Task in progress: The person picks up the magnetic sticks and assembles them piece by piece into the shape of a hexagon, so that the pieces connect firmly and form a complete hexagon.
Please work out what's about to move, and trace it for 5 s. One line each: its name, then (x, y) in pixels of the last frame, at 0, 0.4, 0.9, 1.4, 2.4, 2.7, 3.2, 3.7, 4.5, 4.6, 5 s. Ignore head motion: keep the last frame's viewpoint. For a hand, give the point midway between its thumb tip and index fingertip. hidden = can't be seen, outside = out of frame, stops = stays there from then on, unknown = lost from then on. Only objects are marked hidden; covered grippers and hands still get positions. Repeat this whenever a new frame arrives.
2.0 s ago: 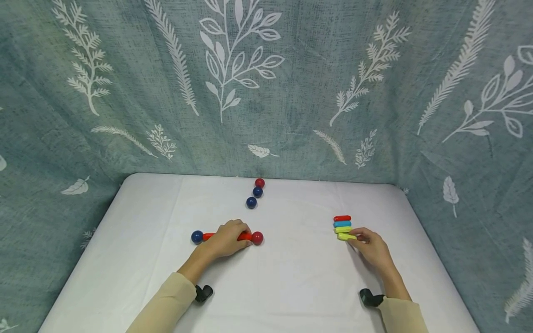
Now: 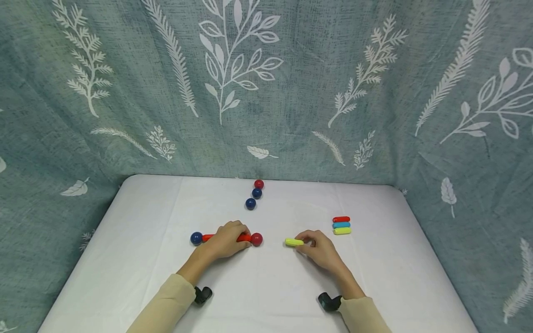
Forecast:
magnetic chain of red sticks and balls: (243, 238) (243, 238) (244, 238) (244, 238) (206, 237) stops
yellow magnetic stick: (294, 242) (284, 242) (275, 240) (271, 239) (252, 239) stops
dark blue magnetic ball: (251, 204) (251, 204) (251, 204) (251, 204) (251, 204) (251, 204) (251, 204) (251, 204) (251, 204) (253, 205) (264, 215)
right hand: (302, 240) (291, 240) (282, 238) (278, 237) (259, 237) (260, 237) (265, 210) (260, 199) (258, 202) (259, 202) (270, 212)

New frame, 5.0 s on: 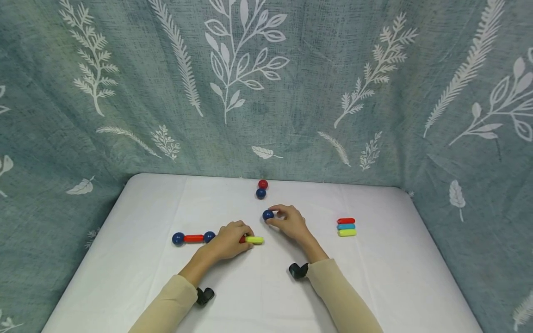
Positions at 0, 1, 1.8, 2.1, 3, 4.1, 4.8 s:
dark blue magnetic ball: (268, 216) (272, 240) (269, 240) stops
right hand: (274, 212) (278, 236) (275, 237) (274, 237) (299, 234) (354, 228) (354, 231)

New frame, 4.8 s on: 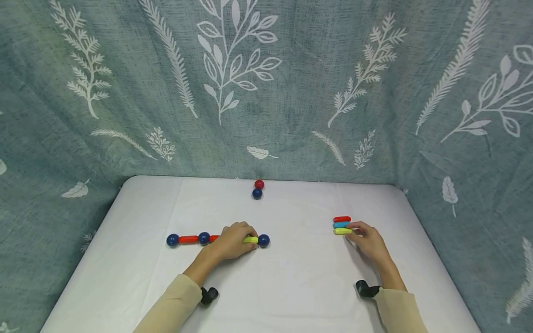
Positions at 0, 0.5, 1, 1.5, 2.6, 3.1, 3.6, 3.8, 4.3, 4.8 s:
magnetic chain of red sticks and balls: (204, 239) (204, 238) (204, 238) (203, 238) (203, 238) (204, 238) (204, 238) (202, 238) (196, 238) (187, 238)
dark blue magnetic ball: (264, 240) (263, 240) (263, 240) (263, 240) (263, 240) (263, 240) (263, 240) (262, 240) (256, 239) (250, 239)
yellow magnetic stick: (343, 231) (343, 233) (343, 232) (328, 234) (292, 242) (282, 241) (278, 241) (277, 241) (270, 240) (262, 239)
right hand: (350, 229) (349, 231) (348, 232) (335, 233) (299, 239) (290, 239) (286, 239) (285, 238) (278, 238) (270, 238)

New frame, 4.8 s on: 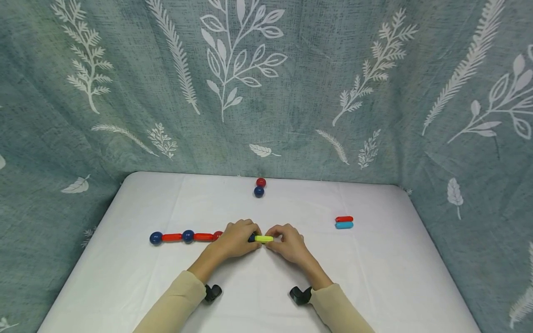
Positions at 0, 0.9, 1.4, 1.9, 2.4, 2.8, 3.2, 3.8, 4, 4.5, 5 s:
dark blue magnetic ball: (259, 191) (259, 191) (259, 191) (259, 191) (270, 201) (280, 216) (284, 229) (281, 239) stops
right hand: (272, 237) (272, 194) (268, 190) (267, 191) (276, 200) (286, 215) (290, 229) (288, 237) (286, 238) (284, 239) (303, 235)

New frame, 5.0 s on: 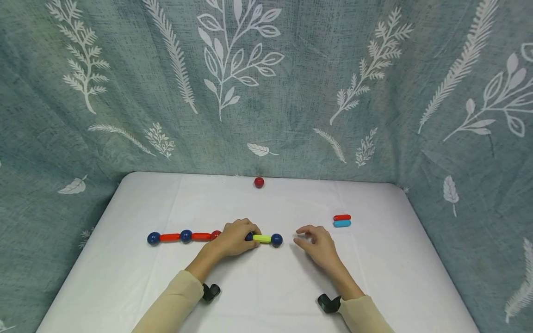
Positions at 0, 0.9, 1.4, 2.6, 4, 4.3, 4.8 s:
light blue magnetic stick: (341, 224) (341, 224) (342, 224) (332, 228) (294, 242) stops
left hand: (267, 238) (267, 238) (267, 238) (267, 238) (266, 238) (266, 238) (245, 232)
right hand: (301, 234) (344, 222) (350, 219) (338, 227) (302, 240) stops

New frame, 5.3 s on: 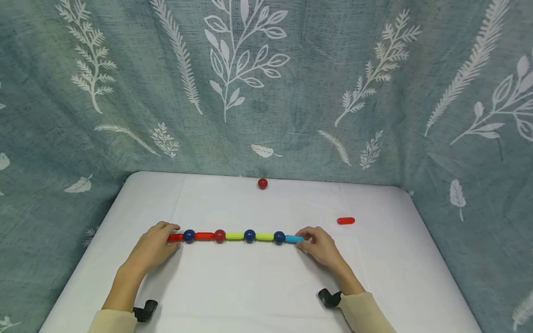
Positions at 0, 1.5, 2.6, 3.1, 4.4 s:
magnetic chain of red sticks and balls: (189, 236) (169, 237) (178, 253) (180, 255) (194, 256)
yellow magnetic stick: (235, 236) (214, 227) (207, 214) (208, 216) (212, 214)
dark blue magnetic ball: (250, 236) (229, 223) (213, 204) stops
yellow magnetic stick: (265, 237) (243, 220) (225, 210) (227, 208) (229, 207)
dark blue magnetic ball: (279, 238) (257, 217) (237, 215) (241, 211) (241, 211)
light blue magnetic stick: (294, 240) (271, 220) (250, 220) stops
left hand: (190, 234) (171, 252) (192, 271) (194, 274) (218, 270)
right hand: (302, 237) (278, 218) (259, 218) stops

